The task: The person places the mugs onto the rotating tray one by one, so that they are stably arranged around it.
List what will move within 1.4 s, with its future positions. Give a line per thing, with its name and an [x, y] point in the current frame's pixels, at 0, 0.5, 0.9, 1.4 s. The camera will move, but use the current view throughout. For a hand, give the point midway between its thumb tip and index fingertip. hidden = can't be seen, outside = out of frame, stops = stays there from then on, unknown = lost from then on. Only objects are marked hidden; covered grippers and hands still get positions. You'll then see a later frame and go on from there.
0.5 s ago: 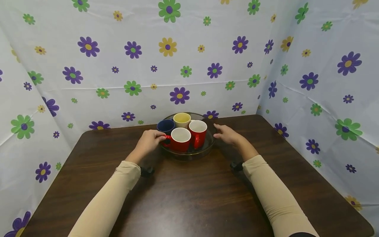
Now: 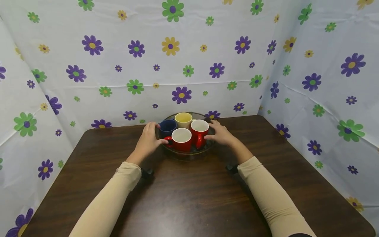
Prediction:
right hand: [205, 131] [201, 131] [197, 120] unknown

